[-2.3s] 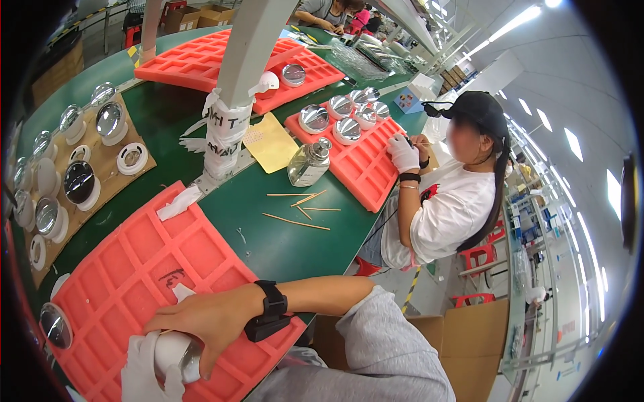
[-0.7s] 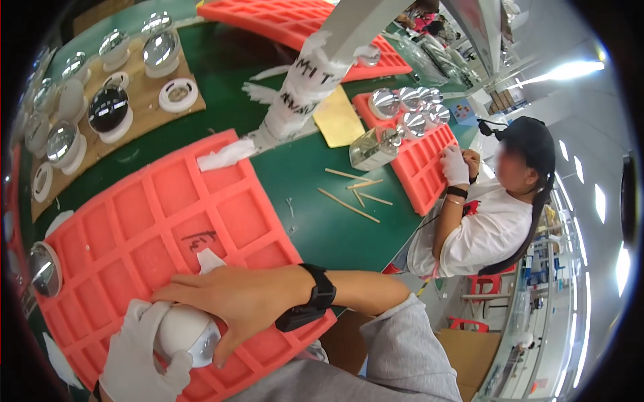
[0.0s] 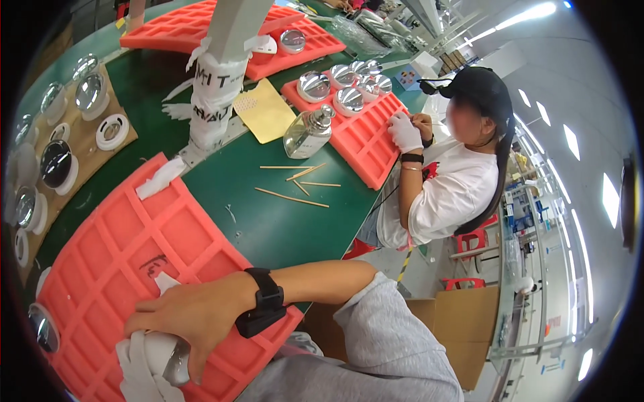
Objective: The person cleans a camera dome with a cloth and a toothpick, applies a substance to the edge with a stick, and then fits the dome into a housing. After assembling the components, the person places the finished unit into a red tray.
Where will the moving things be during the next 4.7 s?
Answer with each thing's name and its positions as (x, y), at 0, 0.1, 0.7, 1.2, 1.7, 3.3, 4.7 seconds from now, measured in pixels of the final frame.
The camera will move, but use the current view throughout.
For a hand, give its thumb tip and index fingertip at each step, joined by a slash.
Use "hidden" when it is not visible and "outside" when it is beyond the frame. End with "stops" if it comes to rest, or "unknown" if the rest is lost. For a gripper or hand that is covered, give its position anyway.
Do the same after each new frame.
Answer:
white and clear camera dome: (167, 358) (168, 358) (163, 354) (164, 352) (170, 355) (171, 320) (165, 352)
left hand: (171, 370)/(140, 330) (168, 369)/(143, 331) (159, 354)/(142, 323) (155, 354)/(146, 326) (193, 372)/(146, 324) (198, 351)/(174, 319) (189, 351)/(156, 322)
right hand: (209, 376)/(137, 333) (211, 376)/(137, 333) (209, 374)/(131, 325) (209, 373)/(132, 324) (178, 333)/(130, 287) (463, 169)/(458, 155) (186, 344)/(163, 331)

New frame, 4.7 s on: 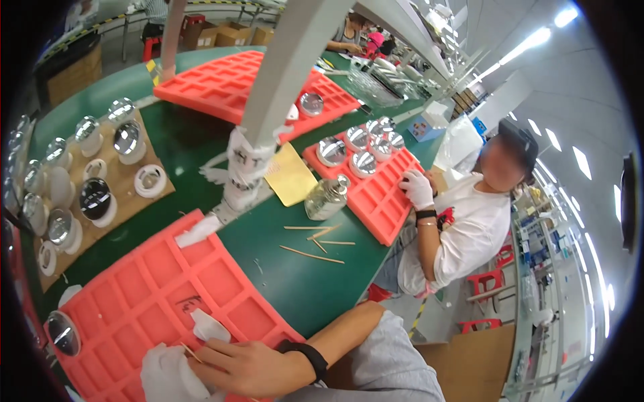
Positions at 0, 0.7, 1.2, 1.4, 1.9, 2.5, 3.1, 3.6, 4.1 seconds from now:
white and clear camera dome: (193, 377) (195, 380) (193, 379) (194, 382) (198, 382) (199, 378) (199, 374) (208, 366) (208, 367)
thin wooden stick: (193, 355) (224, 372) (221, 368) (221, 371) (225, 372) (231, 366) (233, 377) (249, 366) (239, 356)
left hand: (215, 379)/(189, 351) (212, 393)/(185, 347) (215, 387)/(202, 361) (213, 385)/(199, 360) (216, 383)/(194, 358) (225, 386)/(204, 375) (226, 385)/(201, 364) (228, 382)/(202, 358) (226, 384)/(195, 349)
right hand: (216, 371)/(197, 359) (198, 368)/(196, 359) (199, 373)/(201, 368) (200, 375)/(200, 371) (204, 376)/(202, 370) (204, 369)/(197, 359) (200, 360)/(197, 352) (215, 355)/(212, 351) (213, 351)/(211, 349)

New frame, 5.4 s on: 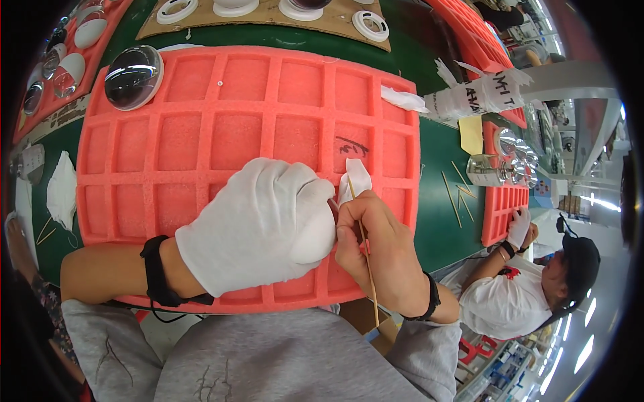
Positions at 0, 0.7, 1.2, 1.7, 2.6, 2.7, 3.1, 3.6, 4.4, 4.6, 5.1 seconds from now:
white and clear camera dome: (312, 229) (320, 226) (308, 230) (299, 236) (294, 245) stops
thin wooden stick: (365, 251) (382, 269) (379, 214) (373, 150) (391, 144) (393, 140) (406, 160) (404, 152) (421, 216) (395, 157) (398, 162)
left hand: (300, 235)/(322, 196) (298, 230)/(315, 196) (310, 255)/(323, 195) (311, 260)/(330, 205) (310, 251)/(314, 226) (308, 253)/(315, 222) (303, 258)/(324, 206) (304, 258)/(326, 208) (308, 256)/(319, 223) (312, 260)/(323, 225) (305, 265)/(323, 212)
right hand: (341, 232)/(344, 223) (349, 257)/(358, 257) (512, 114)/(410, 129) (398, 106)/(388, 170) (420, 119)/(386, 184) (419, 115)/(389, 177) (432, 127)/(392, 186) (434, 140)/(393, 204) (461, 191)/(387, 232) (420, 130)/(388, 193) (433, 136)/(390, 198)

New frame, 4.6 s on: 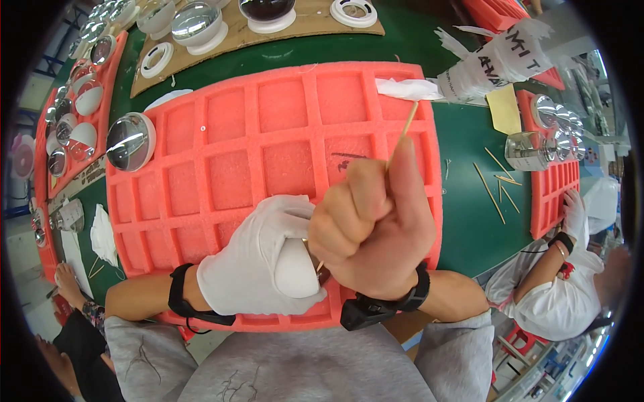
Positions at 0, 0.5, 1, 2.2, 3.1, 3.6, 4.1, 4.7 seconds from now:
thin wooden stick: (383, 176) (388, 182) (389, 199) (402, 233) (385, 172) (395, 191) (390, 171) (377, 169)
left hand: (321, 285)/(327, 251) (316, 289)/(324, 239) (316, 288)/(330, 246) (328, 284)/(321, 233) stops
right hand: (413, 133)/(382, 220) (433, 137)/(383, 227) (398, 143)/(377, 227) (437, 129)/(384, 228) (422, 129)/(382, 222) (431, 138)/(383, 236) (435, 132)/(386, 227) (393, 133)/(379, 216)

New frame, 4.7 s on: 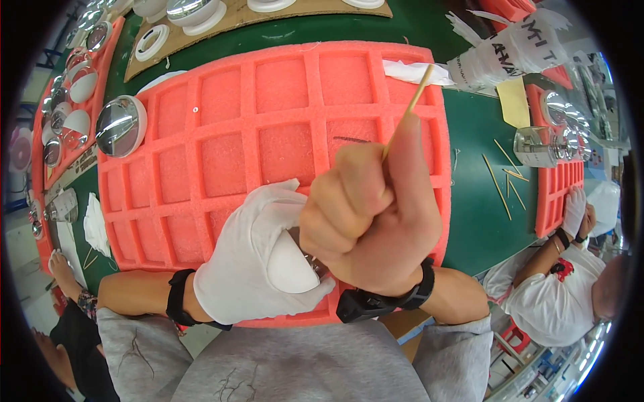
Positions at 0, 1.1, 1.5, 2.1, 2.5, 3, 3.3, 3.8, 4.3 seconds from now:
thin wooden stick: (383, 156) (395, 174) (399, 181) (408, 181) (397, 141) (406, 152) (413, 189) (413, 190) (415, 175)
left hand: (322, 281)/(321, 222) (319, 284)/(323, 247) (319, 274)/(324, 226) (327, 275)/(321, 229) (322, 280)/(319, 222) stops
right hand: (403, 116)/(384, 209) (367, 323)/(340, 299) (415, 157)/(367, 254) (415, 125)/(369, 235) (397, 141)/(365, 230) (429, 136)/(377, 234) (432, 146)/(376, 246) (406, 172)/(373, 249) (437, 170)/(378, 257)

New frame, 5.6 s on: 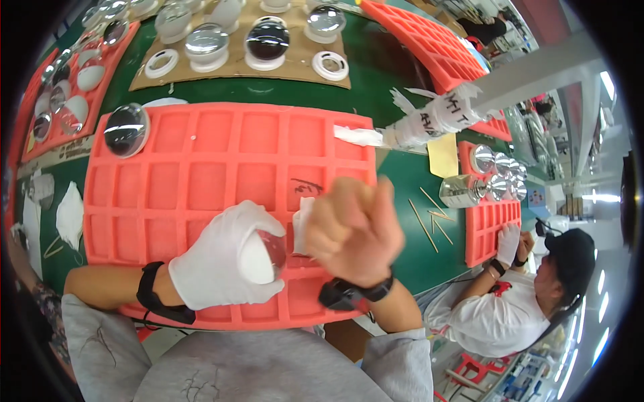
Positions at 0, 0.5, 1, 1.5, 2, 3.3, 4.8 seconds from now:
white and clear camera dome: (262, 256) (287, 251) (291, 255) (285, 255) (285, 253) (273, 250) (265, 274)
thin wooden stick: hidden (331, 271) (315, 261) (323, 267) (329, 257) (373, 239) (355, 213)
left hand: (277, 284)/(274, 234) (291, 273)/(288, 252) (293, 272)/(291, 251) (294, 275)/(296, 237) (290, 277)/(293, 232) (280, 291)/(292, 215) (286, 274)/(281, 259)
right hand: (375, 167)/(362, 232) (305, 263)/(300, 257) (312, 261)/(310, 253) (318, 270)/(317, 261) (321, 267)/(315, 270) (313, 251)/(342, 270) (394, 191)/(327, 250)

